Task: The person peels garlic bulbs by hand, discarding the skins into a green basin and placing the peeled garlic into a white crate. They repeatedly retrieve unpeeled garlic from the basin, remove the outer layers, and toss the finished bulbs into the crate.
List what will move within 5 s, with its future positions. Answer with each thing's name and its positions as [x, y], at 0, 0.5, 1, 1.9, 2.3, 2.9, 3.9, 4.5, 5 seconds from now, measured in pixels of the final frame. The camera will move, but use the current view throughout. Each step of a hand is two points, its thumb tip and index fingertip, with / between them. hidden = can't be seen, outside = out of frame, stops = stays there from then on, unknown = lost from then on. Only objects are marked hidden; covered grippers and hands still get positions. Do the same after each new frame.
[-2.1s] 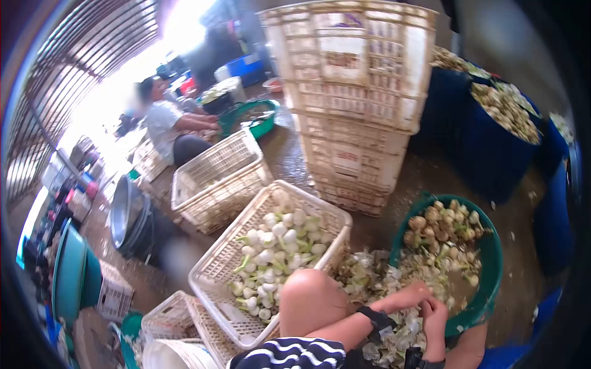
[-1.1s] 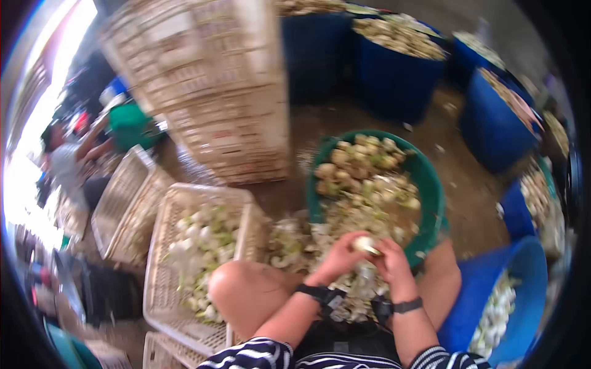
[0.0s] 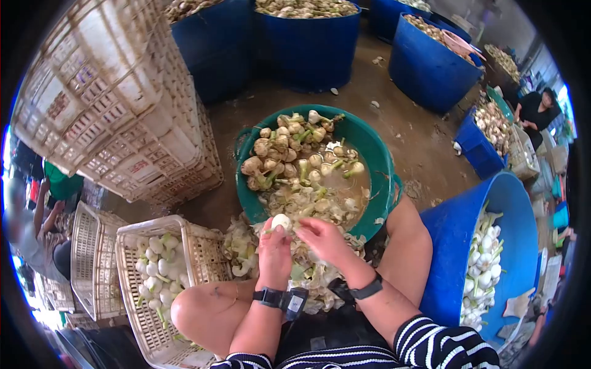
garlic bulb: [281, 223] [289, 226] [320, 229] hidden hidden hidden hidden hidden hidden
garlic bulb: hidden hidden hidden [286, 228] [292, 241] [314, 233] [251, 227] hidden hidden
left hand: [278, 225]/[271, 216] [289, 228]/[281, 221] [295, 231]/[284, 218] [272, 212]/[278, 213] [278, 225]/[283, 218] [301, 242]/[304, 232] [234, 223]/[249, 219] [197, 244]/[210, 237] [266, 217]/[276, 218]
right hand: [302, 230]/[301, 224] [304, 232]/[301, 232] [337, 203]/[314, 208] [296, 227]/[297, 233] [296, 237]/[293, 247] [318, 220]/[311, 219] [269, 235]/[270, 223] [332, 164]/[329, 158] [297, 233]/[298, 232]

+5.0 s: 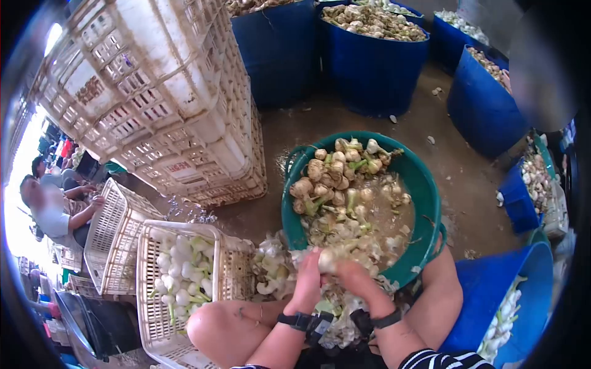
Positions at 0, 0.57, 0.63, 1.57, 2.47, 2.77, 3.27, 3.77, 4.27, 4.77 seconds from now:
garlic bulb: [326, 262] [330, 278] [332, 278] [294, 264] hidden hidden hidden hidden hidden hidden
garlic bulb: hidden hidden hidden hidden hidden hidden [317, 275] [323, 286] [317, 277] [323, 277]
left hand: [310, 252]/[319, 254] [320, 267]/[331, 261] [329, 271]/[335, 265] [283, 259]/[295, 255] [245, 260]/[253, 262] [310, 241]/[311, 237] [311, 260]/[321, 261] [316, 265]/[328, 276] [307, 260]/[321, 262] [317, 259]/[324, 266]
right hand: [337, 272]/[337, 271] [346, 277]/[341, 281] [347, 275]/[346, 277] [377, 268]/[376, 260] [390, 222]/[393, 220] [366, 219]/[364, 222] [320, 275]/[323, 283] [329, 293]/[331, 295] [376, 275]/[373, 273] [336, 282]/[336, 284]

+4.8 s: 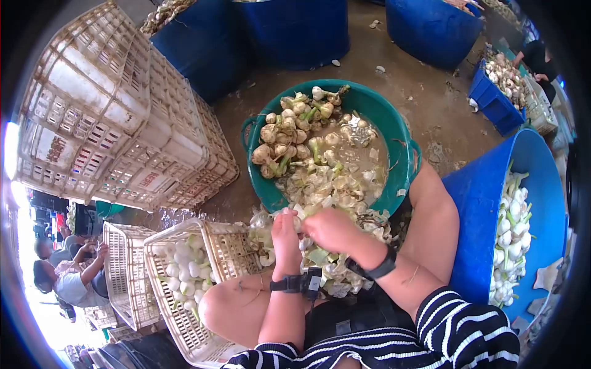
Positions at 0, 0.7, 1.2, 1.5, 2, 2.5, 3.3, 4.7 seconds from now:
garlic bulb: [297, 224] [309, 232] [318, 232] [330, 229] [300, 218] [300, 216] hidden hidden
garlic bulb: hidden hidden hidden hidden hidden hidden [328, 153] [323, 225]
left hand: [285, 209]/[295, 214] [294, 215]/[308, 221] [322, 231]/[318, 217] [318, 229]/[326, 218] [288, 214]/[291, 212] [285, 216]/[291, 212] [280, 206]/[285, 205] [325, 227]/[319, 207]
right hand: [311, 225]/[312, 227] [312, 232]/[320, 238] [325, 219]/[324, 221] [331, 213]/[327, 216] [343, 216]/[343, 204] [333, 214]/[338, 217] [323, 155]/[335, 154] [328, 211]/[324, 212]

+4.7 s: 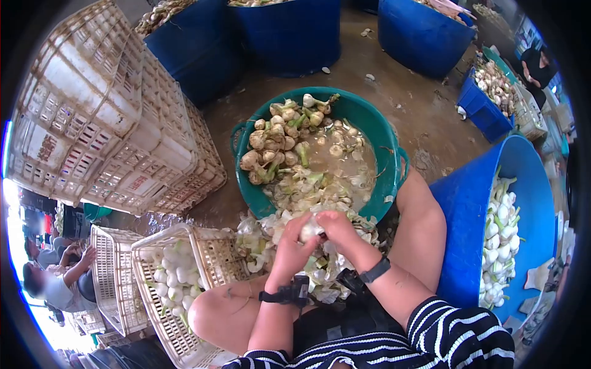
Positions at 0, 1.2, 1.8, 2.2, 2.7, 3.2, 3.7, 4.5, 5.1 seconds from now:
garlic bulb: [311, 232] [285, 228] [520, 201] hidden hidden hidden hidden hidden hidden
garlic bulb: hidden hidden hidden [275, 203] [292, 237] [301, 236] [318, 232] [316, 224] hidden
left hand: [314, 233]/[307, 213] [269, 222]/[275, 213] [263, 214]/[269, 210] [258, 206]/[268, 201] [283, 222]/[291, 222] [288, 220]/[297, 216] [306, 236]/[308, 216] [274, 222]/[277, 212] [260, 209]/[265, 207]
right hand: [316, 218]/[312, 219] [348, 205]/[348, 201] [286, 164]/[285, 161] [286, 190]/[289, 188] [298, 236]/[300, 237] [305, 230]/[306, 239] [317, 213]/[313, 218] [334, 200]/[309, 211] [301, 209]/[303, 203]

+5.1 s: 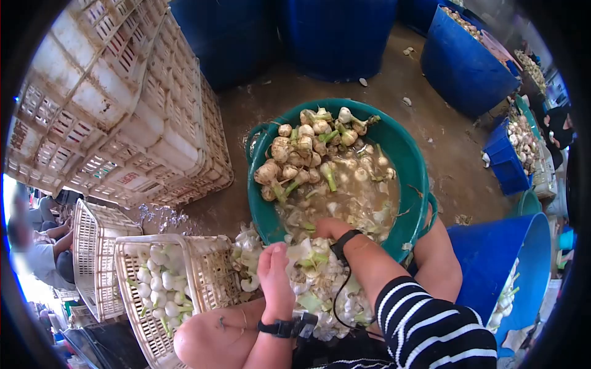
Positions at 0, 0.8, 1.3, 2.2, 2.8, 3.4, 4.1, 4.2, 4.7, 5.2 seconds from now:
garlic bulb: hidden [316, 206] [308, 230] [338, 284] [285, 274] [296, 272] [541, 311] [541, 311] hidden hidden
garlic bulb: hidden hidden hidden hidden hidden hidden hidden hidden [292, 266] [310, 286]
left hand: [277, 247]/[281, 243] [303, 276]/[286, 269] [290, 247]/[284, 236] [324, 303]/[336, 284] [274, 270]/[283, 266] [282, 276]/[285, 273] [282, 256]/[287, 250] [287, 251]/[289, 247] [279, 253]/[284, 245] [318, 291]/[317, 263]
right hand: [312, 237]/[314, 228] [323, 207]/[320, 198] [306, 210]/[311, 191] [336, 271]/[331, 274] [396, 286]/[389, 275] [352, 260]/[352, 260] [338, 168]/[338, 169] [331, 169]/[337, 174] [303, 278]/[310, 277] [328, 267]/[326, 268]

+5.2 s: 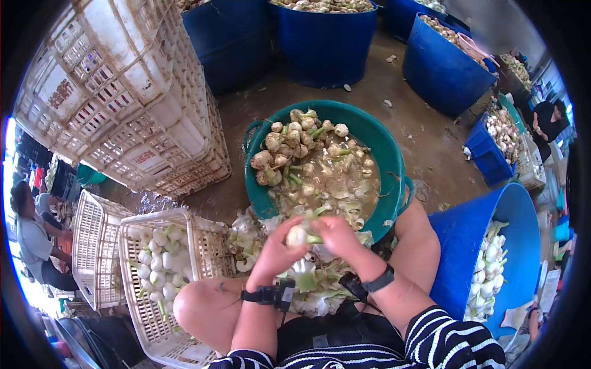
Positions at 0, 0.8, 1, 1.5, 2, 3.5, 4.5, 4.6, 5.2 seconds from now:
garlic bulb: [297, 237] [262, 233] [234, 239] [151, 241] hidden hidden hidden hidden hidden
garlic bulb: hidden hidden hidden [297, 176] [273, 229] [288, 223] [539, 264] hidden hidden
left hand: [304, 241]/[302, 219] [241, 222]/[262, 219] [215, 235]/[231, 226] [168, 257]/[180, 242] [259, 211]/[268, 212] [276, 218]/[269, 218] [245, 223]/[253, 226] [251, 220]/[259, 222] [275, 212]/[281, 214]
right hand: [312, 223]/[311, 227] [362, 195]/[355, 191] [290, 216]/[291, 206] [301, 176]/[300, 172] [282, 211]/[275, 199] [292, 233]/[293, 206] [343, 153]/[330, 155] [313, 165]/[316, 170] [290, 233]/[298, 236]

